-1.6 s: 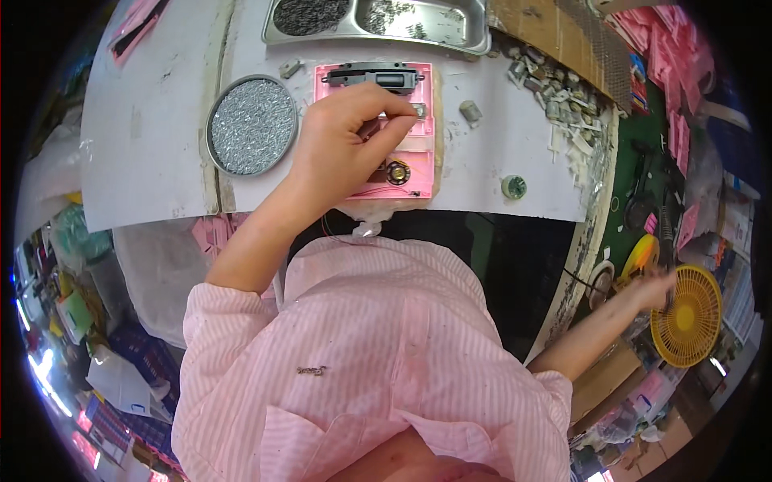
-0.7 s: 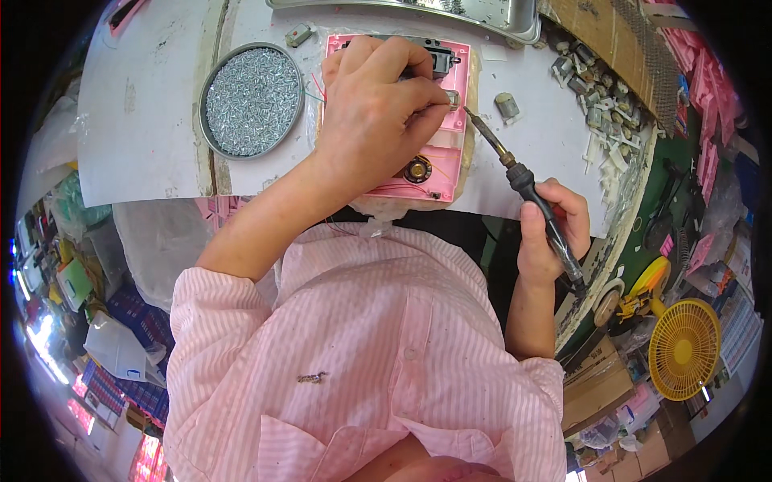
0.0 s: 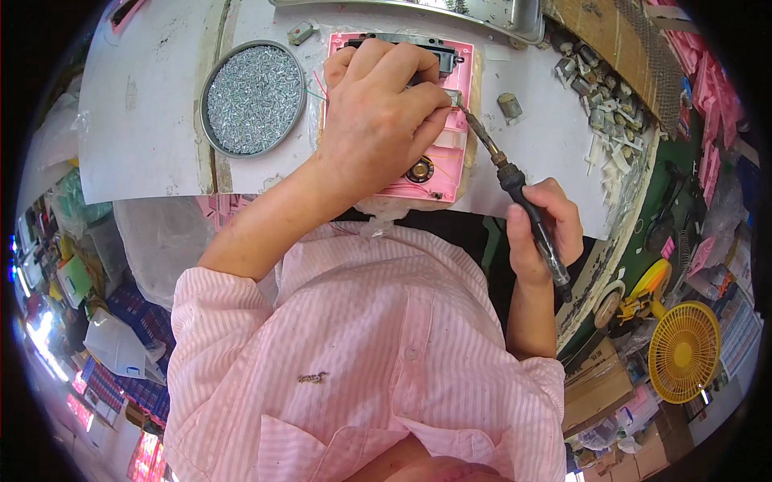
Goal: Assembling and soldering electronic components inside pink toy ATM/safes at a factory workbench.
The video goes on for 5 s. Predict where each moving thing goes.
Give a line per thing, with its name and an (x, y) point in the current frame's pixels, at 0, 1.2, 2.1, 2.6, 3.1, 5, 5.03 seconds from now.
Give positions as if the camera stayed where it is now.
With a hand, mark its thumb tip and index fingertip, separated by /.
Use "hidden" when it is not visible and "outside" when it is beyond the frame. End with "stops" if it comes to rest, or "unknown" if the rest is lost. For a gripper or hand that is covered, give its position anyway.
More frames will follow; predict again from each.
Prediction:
black soldering iron: (520, 196) (525, 197) (535, 195) (549, 193) (543, 184) (556, 181) (557, 181)
right hand: (508, 203)/(528, 189) (513, 203)/(534, 190) (524, 202)/(544, 187) (535, 201)/(558, 185) (531, 194)/(554, 177) (541, 188)/(563, 173) (541, 188)/(563, 173)

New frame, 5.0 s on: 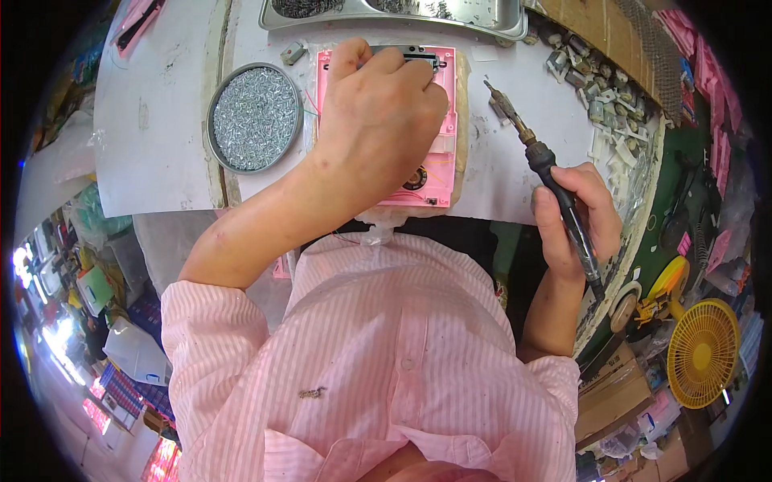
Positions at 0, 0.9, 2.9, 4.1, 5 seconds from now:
black soldering iron: (551, 177) (554, 167) (473, 105) (484, 151) (485, 155)
left hand: (420, 109)/(422, 104) (347, 98)/(343, 92) (389, 98)/(388, 102) (381, 90)/(373, 85) (385, 90)/(375, 88)
right hand: (536, 186)/(557, 168) (540, 174)/(568, 150) (416, 109)/(434, 61) (469, 161)/(483, 132) (472, 164)/(483, 137)

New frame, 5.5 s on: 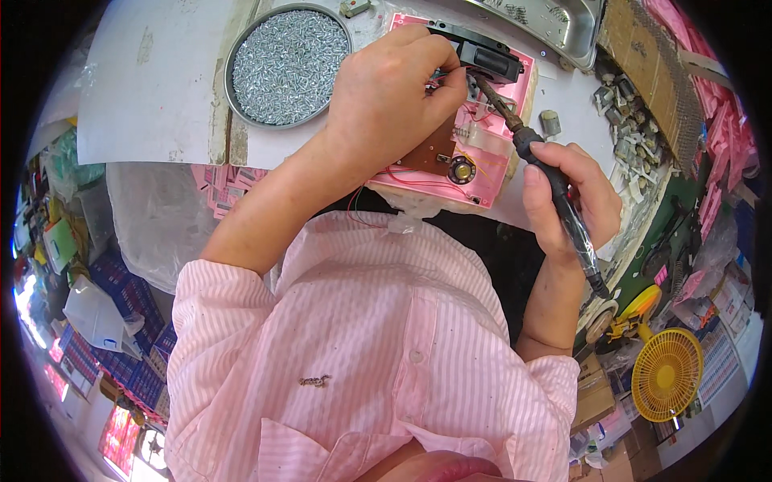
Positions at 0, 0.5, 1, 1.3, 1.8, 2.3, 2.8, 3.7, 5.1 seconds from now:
black soldering iron: (543, 163) (546, 165) (568, 181) (572, 181) (609, 214) (632, 247) (576, 258) (566, 248) (555, 247)
left hand: (454, 75)/(445, 67) (456, 74)/(444, 69) (456, 71)/(443, 67) (455, 72)/(443, 68) (471, 185)/(477, 163) (471, 155)/(473, 147) (461, 155)/(472, 149) (461, 158)/(469, 150) (447, 173)/(471, 163)
right hand: (524, 169)/(541, 143) (528, 170)/(547, 146) (546, 185)/(568, 163) (553, 182)/(572, 161) (586, 204)/(608, 187) (601, 233)/(622, 216) (559, 261)/(569, 239) (549, 251)/(559, 230) (538, 249)/(545, 229)

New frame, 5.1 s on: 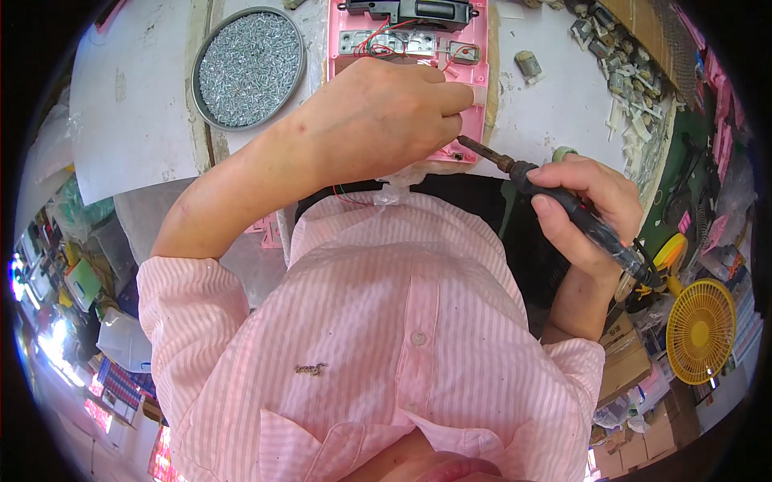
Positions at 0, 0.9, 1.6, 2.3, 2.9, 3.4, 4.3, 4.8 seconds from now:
black soldering iron: (550, 193) (688, 324) (707, 221) stops
left hand: (424, 135)/(446, 120) (414, 132)/(430, 121) (423, 118)/(419, 104) (436, 58)/(442, 42) (440, 71)/(452, 46) (415, 62)/(424, 43) (366, 127)/(435, 75) (345, 126)/(426, 80)
right hand: (535, 200)/(538, 175) (703, 292)/(703, 293) (691, 241)/(688, 213) (491, 109)/(499, 92) (473, 55)/(498, 63) (477, 54)/(488, 46) (469, 65)/(482, 73) unknown

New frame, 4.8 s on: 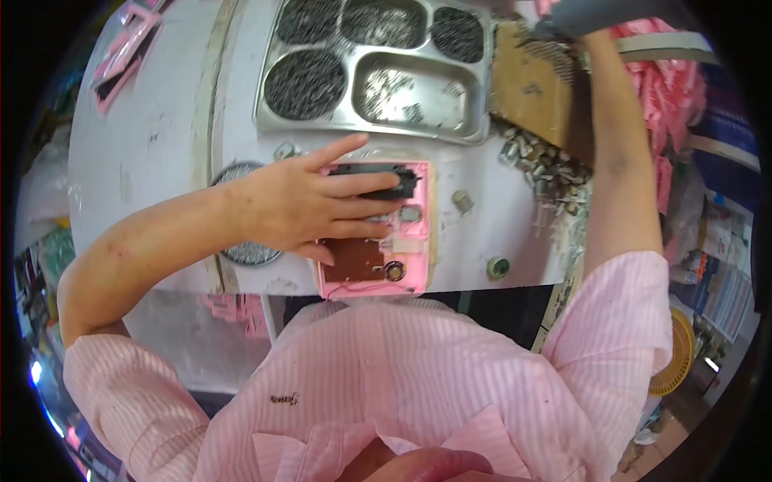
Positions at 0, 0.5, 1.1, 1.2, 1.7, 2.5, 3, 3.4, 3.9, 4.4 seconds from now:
pink plastic back cover: hidden (587, 27) (572, 8) (638, 32) (485, 198) (375, 223) (374, 216) stops
gray electric screwdriver: (597, 14) (597, 14) (597, 14) hidden hidden hidden hidden hidden (530, 346) (542, 305)
left hand: (329, 268)/(385, 230) (355, 268)/(403, 216) (359, 269)/(398, 220) (355, 269)/(395, 219) (361, 235)/(409, 201) (350, 251)/(314, 195) (288, 238)/(277, 215) (251, 190)/(243, 191) (365, 278)/(365, 275) (300, 225)/(291, 217)
right hand: (564, 28)/(570, 19) (660, 38)/(663, 30) (587, 20)/(601, 16) (625, 31)/(635, 37) (403, 261)/(418, 218) (414, 246)/(427, 198) (447, 210)/(451, 175) unknown

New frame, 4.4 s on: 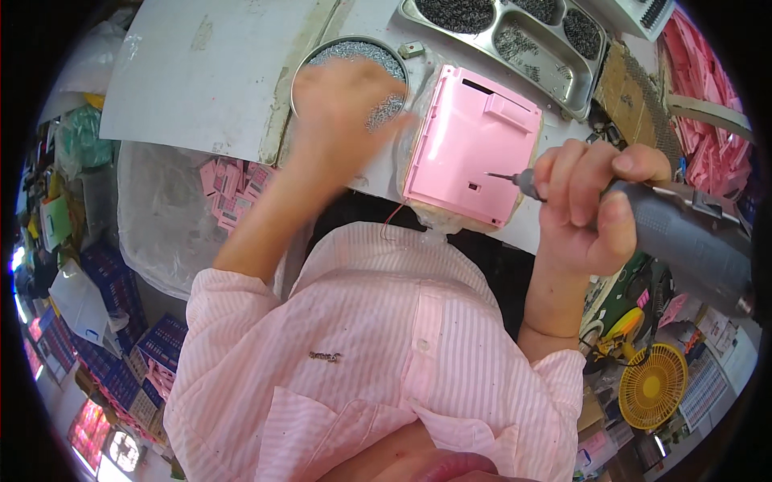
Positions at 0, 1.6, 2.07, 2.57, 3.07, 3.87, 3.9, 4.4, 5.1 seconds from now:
gray electric screwdriver: (657, 219) (649, 266) (633, 214) (654, 243) (657, 151) (643, 152) (642, 149) (630, 127) (640, 127)
left hand: (405, 115)/(403, 102) (509, 186)/(498, 177) (502, 182)/(492, 177) (504, 177)/(511, 168) (355, 106)/(353, 97) (428, 135)/(427, 118) (429, 136)/(427, 119) (424, 136)/(422, 112) (421, 126)/(415, 117)
right hand: (620, 207)/(622, 151) (627, 248)/(641, 209) (587, 172)/(600, 152) (643, 242)/(644, 186) (602, 96)/(613, 89) (613, 125)/(586, 51) (611, 122)/(582, 50) (574, 91)/(541, 20) (586, 91)/(554, 11)

